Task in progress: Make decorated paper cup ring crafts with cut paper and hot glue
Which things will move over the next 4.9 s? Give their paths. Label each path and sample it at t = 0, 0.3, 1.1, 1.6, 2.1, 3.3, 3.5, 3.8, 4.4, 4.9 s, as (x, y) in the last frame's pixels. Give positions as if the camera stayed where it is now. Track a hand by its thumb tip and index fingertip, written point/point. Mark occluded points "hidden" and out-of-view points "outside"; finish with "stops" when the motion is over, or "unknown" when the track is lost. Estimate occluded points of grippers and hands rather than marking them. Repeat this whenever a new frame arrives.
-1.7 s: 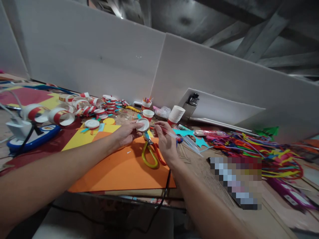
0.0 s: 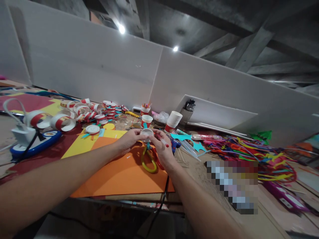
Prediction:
white and red paper cup base: (147, 133) (147, 133) (146, 133) (145, 132) (140, 127) stops
yellow paper cutout with teal strips: (147, 139) (148, 139) (147, 140) (147, 140) (144, 134) stops
left hand: (151, 136)/(152, 135) (151, 135)/(151, 135) (150, 135)/(152, 135) (148, 133)/(150, 131) (141, 126)/(142, 125) stops
right hand: (150, 135)/(151, 130) (149, 134)/(151, 130) (150, 136)/(152, 130) (155, 131)/(153, 129) (153, 131)/(153, 131) (149, 135)/(149, 134) stops

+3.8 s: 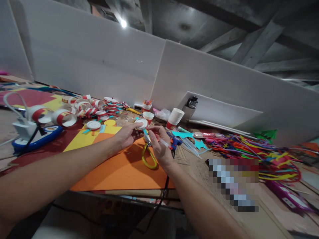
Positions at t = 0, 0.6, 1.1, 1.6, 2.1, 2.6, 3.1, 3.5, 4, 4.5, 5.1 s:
white and red paper cup base: (142, 123) (142, 124) (142, 124) (142, 124) (141, 124) (140, 124) (140, 124) (141, 124) (141, 125) (141, 125) (147, 130)
red and white pen: (164, 142) (163, 142) (163, 143) (161, 142) (159, 143) (154, 146) (151, 147) (151, 147) (151, 147) (155, 146) (162, 138)
yellow paper cutout with teal strips: (145, 131) (145, 131) (145, 131) (145, 131) (143, 131) (143, 130) (143, 130) (143, 130) (143, 131) (143, 131) (147, 125)
left hand: (143, 124)/(143, 122) (143, 124)/(143, 123) (142, 124)/(143, 123) (142, 124)/(143, 123) (142, 124)/(143, 123) (141, 124)/(142, 123) (143, 124)/(143, 123) (143, 125)/(144, 123) (144, 125)/(144, 124) (144, 125)/(144, 123) (150, 133)/(148, 132)
right hand: (150, 132)/(149, 130) (150, 132)/(148, 131) (149, 132)/(148, 131) (149, 133)/(148, 132) (147, 134)/(146, 132) (144, 135)/(144, 137) (143, 136)/(144, 138) (143, 137)/(144, 138) (143, 137)/(143, 138) (146, 135)/(146, 136) (153, 131)/(154, 128)

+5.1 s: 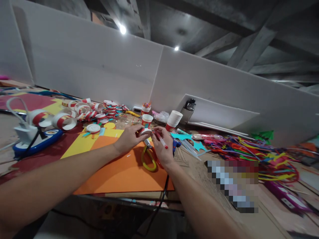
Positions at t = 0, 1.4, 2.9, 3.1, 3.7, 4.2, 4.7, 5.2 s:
white and red paper cup base: (146, 132) (149, 135) (143, 130) (143, 130) (141, 126) (144, 123) (141, 120) (136, 126)
red and white pen: (161, 141) (165, 140) hidden hidden (185, 147) (182, 157) stops
yellow and red scissors: (149, 154) (149, 154) (149, 154) (149, 154) (149, 154) (149, 151) (154, 147) (159, 139)
yellow paper cutout with teal strips: (147, 128) (129, 143) (129, 143) (129, 143) (129, 143) (129, 143) (129, 143) (133, 138)

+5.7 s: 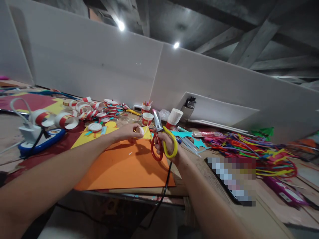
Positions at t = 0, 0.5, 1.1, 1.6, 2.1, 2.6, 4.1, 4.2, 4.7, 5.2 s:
white and red paper cup base: (140, 131) (121, 112) (126, 116) (130, 118) (130, 121) (129, 119) (133, 112) (134, 114) (134, 114) (136, 115)
yellow and red scissors: (161, 135) (141, 157) (141, 160) (141, 160) (141, 160) (141, 160) (147, 127) (151, 130) (150, 139) (150, 140)
yellow paper cutout with teal strips: (147, 135) (155, 142) (155, 142) (155, 142) (155, 142) hidden hidden hidden hidden hidden
long paper scrap strip: hidden (141, 136) (138, 135) (138, 131) (150, 123) (92, 223) hidden hidden hidden hidden
left hand: (144, 136)/(141, 133) (127, 112)/(123, 112) (133, 117)/(128, 116) (136, 120)/(131, 118) (137, 121)/(131, 121) (135, 120)/(130, 119) (132, 112)/(133, 112) (134, 112)/(134, 112) (133, 112)/(136, 113) (136, 114)/(138, 115)
right hand: (156, 133)/(154, 132) (143, 160)/(142, 153) (144, 142)/(141, 133) (145, 138)/(141, 137) (154, 111)/(154, 112) (122, 183)/(117, 172) (141, 141)/(142, 125) (143, 134)/(145, 125) (143, 140)/(142, 140) (143, 139)/(142, 140)

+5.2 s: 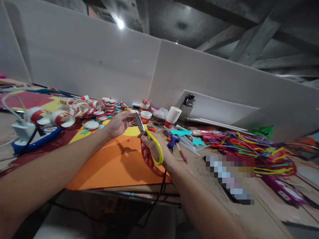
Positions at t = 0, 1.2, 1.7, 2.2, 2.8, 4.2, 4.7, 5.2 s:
white and red paper cup base: (134, 113) (133, 113) (133, 113) (132, 112) (132, 112) (134, 113) (131, 112) (140, 118)
yellow and red scissors: (148, 138) (148, 138) (147, 138) (145, 138) (144, 138) (146, 138) (145, 137) (157, 130)
left hand: (133, 112)/(135, 113) (133, 112)/(135, 113) (133, 111)/(136, 112) (130, 110)/(134, 111) (130, 109)/(132, 111) (133, 110)/(135, 113) (133, 113)/(133, 113) (140, 119)/(140, 117)
right hand: (139, 136)/(139, 138) (139, 137)/(138, 137) (141, 138)/(137, 137) (138, 137)/(137, 137) (136, 138)/(137, 141) (139, 136)/(137, 138) (135, 137)/(139, 138) (144, 129)/(153, 125)

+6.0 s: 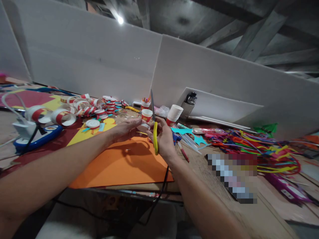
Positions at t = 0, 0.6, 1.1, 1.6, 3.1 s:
white and red paper cup base: (144, 128) (146, 128) (131, 111) stops
yellow and red scissors: (155, 125) (153, 126) (153, 131) (150, 136) (148, 136)
left hand: (142, 120)/(148, 124) (144, 125)/(147, 129) (130, 106)/(134, 107) stops
right hand: (145, 131)/(151, 119) (146, 131)/(151, 119) (145, 130)/(145, 130) (140, 136)/(144, 142) (139, 136)/(143, 142)

